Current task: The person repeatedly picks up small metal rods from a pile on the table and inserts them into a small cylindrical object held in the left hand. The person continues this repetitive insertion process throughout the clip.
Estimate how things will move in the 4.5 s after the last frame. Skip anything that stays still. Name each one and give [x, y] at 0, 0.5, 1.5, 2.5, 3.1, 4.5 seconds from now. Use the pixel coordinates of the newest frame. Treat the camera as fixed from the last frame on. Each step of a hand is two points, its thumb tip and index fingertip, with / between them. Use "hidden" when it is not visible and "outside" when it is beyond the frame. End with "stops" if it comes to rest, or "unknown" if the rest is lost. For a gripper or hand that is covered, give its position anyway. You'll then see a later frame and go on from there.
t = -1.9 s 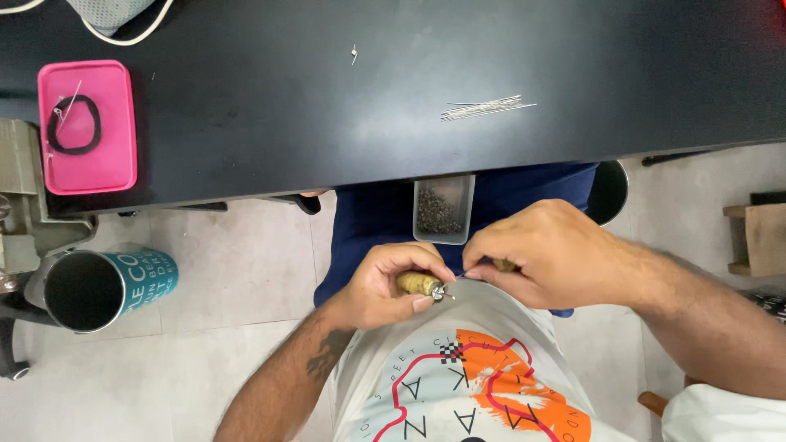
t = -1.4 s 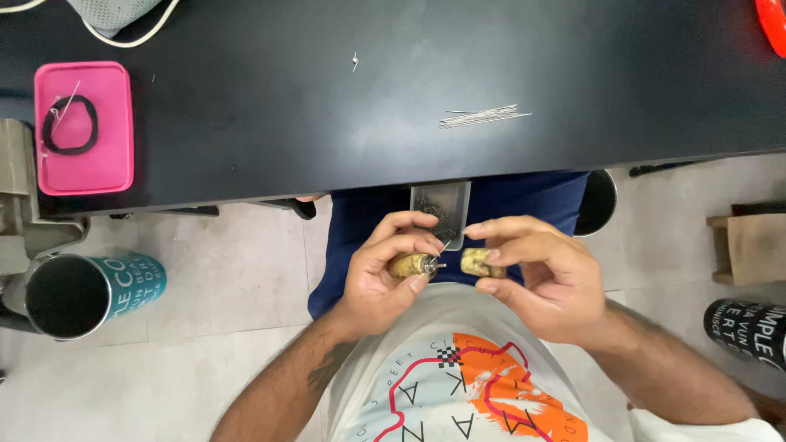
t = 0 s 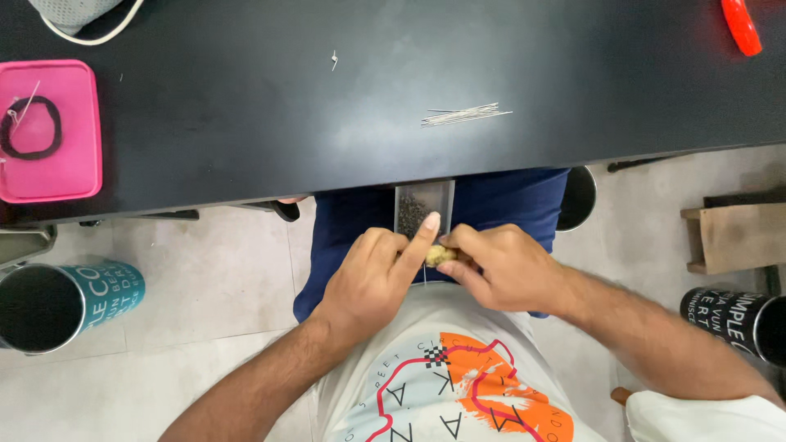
yellowish handle with metal pin: hidden hidden [412, 249] [404, 231] [408, 253] [403, 264]
short yellowish cylindrical twisting tool: [442, 255] [436, 248] [445, 254] [511, 199] [510, 114] [475, 253]
thin metal rod: hidden hidden hidden hidden [456, 116] [430, 250]
left hand: [403, 250]/[435, 222] [403, 242]/[421, 216] [411, 242]/[441, 225] [416, 230]/[419, 207] [417, 262]/[418, 221] [423, 272]/[422, 249]
right hand: [444, 263]/[451, 248] [441, 258]/[444, 241] [440, 224]/[450, 262] [473, 193]/[473, 187] [483, 112]/[479, 108] [477, 268]/[484, 248]

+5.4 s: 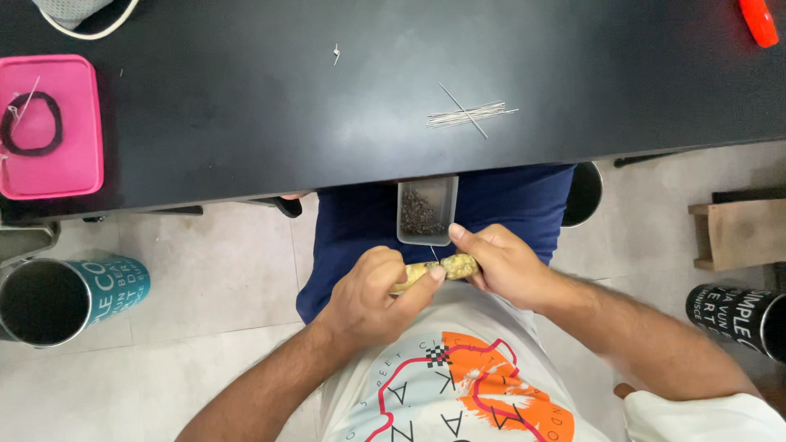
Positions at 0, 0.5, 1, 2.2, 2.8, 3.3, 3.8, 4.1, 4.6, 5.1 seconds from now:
short yellowish cylindrical twisting tool: [459, 266] [452, 263] [448, 257] [457, 243] [482, 247] [490, 255] [491, 259] [489, 262] stops
thin metal rod: [435, 254] hidden hidden [434, 255] [441, 254] [445, 263] stops
left hand: [431, 282]/[437, 275] [418, 260]/[444, 239] [420, 250]/[440, 223] [433, 261]/[417, 225] [439, 269]/[438, 251] [442, 276]/[443, 258] [445, 282]/[445, 262] stops
right hand: [452, 227]/[482, 288] [452, 237]/[466, 274] [449, 230]/[472, 264] [452, 248]/[455, 230] [451, 249]/[451, 249] [449, 258]/[452, 260] [455, 264]/[453, 260] stops

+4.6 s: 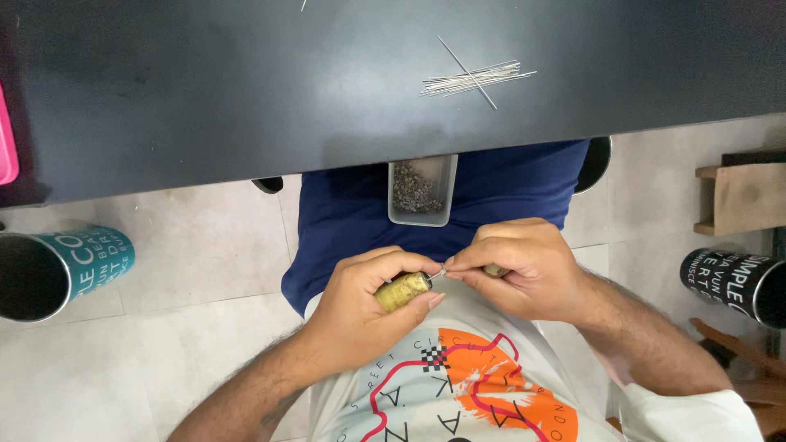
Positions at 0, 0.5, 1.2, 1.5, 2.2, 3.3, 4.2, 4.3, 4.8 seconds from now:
yellowish handle with metal pin: [402, 291] [402, 290] [394, 269] [397, 220] [397, 254] [395, 294] [396, 277] [399, 279] [408, 282]
short yellowish cylindrical twisting tool: [494, 270] [495, 269] [505, 252] [536, 156] [534, 93] hidden [465, 267] [454, 283] [458, 267]
thin metal rod: [442, 271] [442, 269] [432, 252] hidden hidden hidden hidden hidden hidden
thin metal rod: [467, 72] [467, 72] [467, 72] [467, 72] [460, 69] [428, 292] [428, 260] [428, 258] [429, 248]
left hand: [440, 296]/[440, 269] [438, 294]/[439, 268] [420, 275]/[432, 263] [419, 216]/[423, 182] [406, 259]/[413, 218] [415, 314]/[423, 283] [420, 288]/[420, 259] [423, 289]/[426, 264] [421, 288]/[437, 284]
right hand: [453, 272]/[450, 269] [453, 268]/[449, 266] [459, 245]/[460, 250] [493, 149]/[495, 128] [499, 90]/[499, 69] [451, 288]/[438, 289] [470, 282]/[485, 263] [475, 297]/[471, 298] [452, 220]/[475, 294]

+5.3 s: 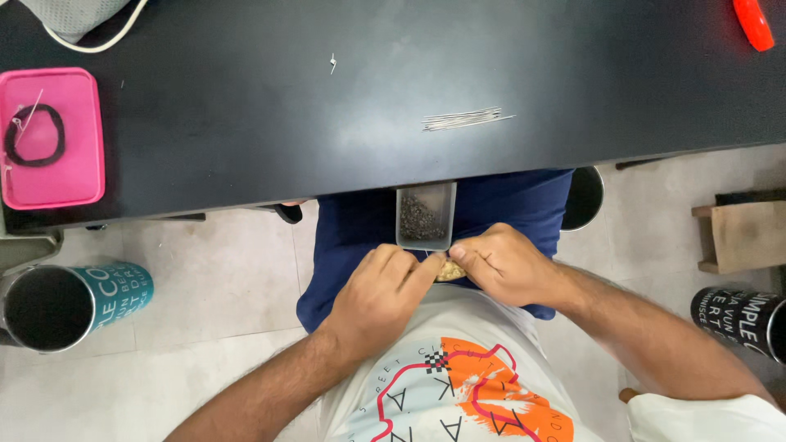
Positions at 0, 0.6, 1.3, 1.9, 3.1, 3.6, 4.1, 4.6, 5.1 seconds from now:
yellowish handle with metal pin: hidden hidden [419, 259] hidden [408, 304] [402, 283] [404, 269] [415, 277] hidden
short yellowish cylindrical twisting tool: [451, 269] [446, 256] [452, 263] [527, 195] hidden [497, 226] [461, 260] [458, 283] [441, 268]
thin metal rod: hidden hidden hidden hidden [447, 296] [435, 262] [431, 259] [434, 295] [432, 283]
left hand: [421, 267]/[441, 257] [413, 253]/[424, 246] [418, 255]/[448, 239] [426, 233]/[426, 218] [425, 326]/[440, 289] [417, 294]/[425, 270] [422, 276]/[421, 255] [431, 287]/[431, 263] [413, 261]/[425, 255]
right hand: [454, 247]/[474, 276] [433, 293]/[436, 239] [446, 238]/[458, 277] [527, 206]/[498, 181] [459, 276]/[458, 281] [482, 243]/[456, 213] [462, 276]/[469, 255] [449, 298]/[474, 278] [449, 277]/[449, 266]

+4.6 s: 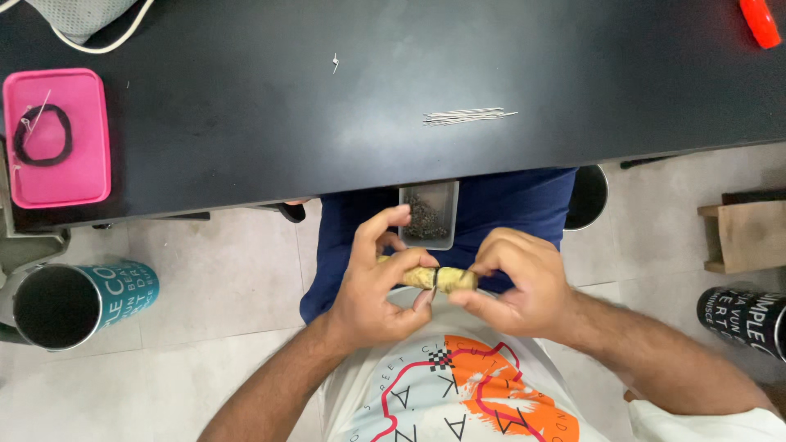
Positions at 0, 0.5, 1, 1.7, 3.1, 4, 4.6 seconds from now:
yellowish handle with metal pin: [415, 275] hidden hidden hidden [407, 250] [400, 291] [400, 288]
short yellowish cylindrical twisting tool: [457, 280] [441, 266] [440, 252] [448, 255] [500, 111] [508, 251] [487, 262]
thin metal rod: [434, 292] [431, 280] [429, 269] hidden hidden hidden hidden
thin metal rod: hidden hidden hidden hidden [449, 121] [443, 274] [438, 271]
left hand: [431, 284]/[430, 261] [412, 258]/[425, 252] [414, 248]/[424, 240] [411, 254]/[437, 231] [420, 251]/[425, 225] [412, 305]/[429, 270] [414, 302]/[424, 275]
right hand: [448, 295]/[473, 276] [448, 275]/[449, 264] [445, 257]/[447, 245] [448, 229]/[458, 268] [481, 120]/[479, 114] [463, 251]/[456, 256] [456, 273]/[445, 259]

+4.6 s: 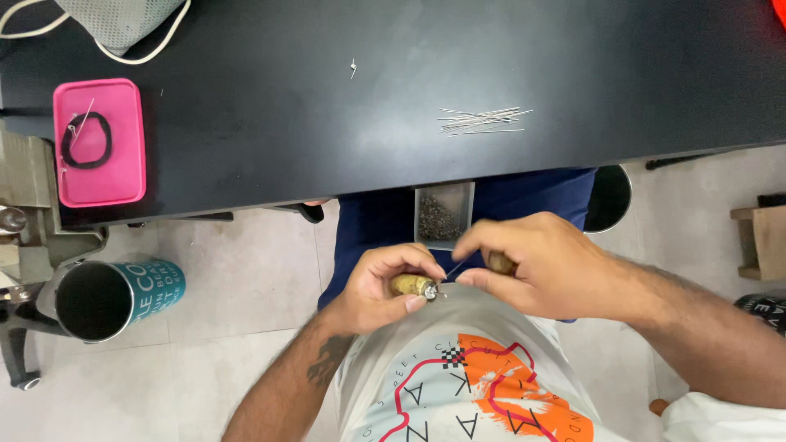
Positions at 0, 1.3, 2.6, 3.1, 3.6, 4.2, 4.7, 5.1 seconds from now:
yellowish handle with metal pin: [413, 286] [445, 278] hidden hidden [435, 265] [422, 246] [413, 279] [417, 303]
short yellowish cylindrical twisting tool: [500, 262] [474, 276] [456, 252] [459, 251] [487, 227] [516, 122] [538, 188] hidden
thin metal rod: [451, 270] [448, 257] [444, 267] [449, 258] [454, 250] hidden hidden hidden
thin metal rod: hidden hidden hidden hidden hidden [466, 122] [462, 208] [458, 294]
left hand: [426, 300]/[437, 274] [441, 280]/[443, 276] [428, 250]/[438, 240] [424, 248]/[439, 238] [449, 261]/[442, 235] [434, 247]/[431, 211] [422, 286]/[429, 253] [431, 326]/[449, 292]
right hand: [469, 273]/[458, 258] [468, 241]/[499, 297] [461, 260]/[462, 245] [457, 262]/[460, 240] [489, 235]/[479, 211] [494, 123]/[492, 113] [489, 184]/[489, 182] [468, 282]/[477, 285]

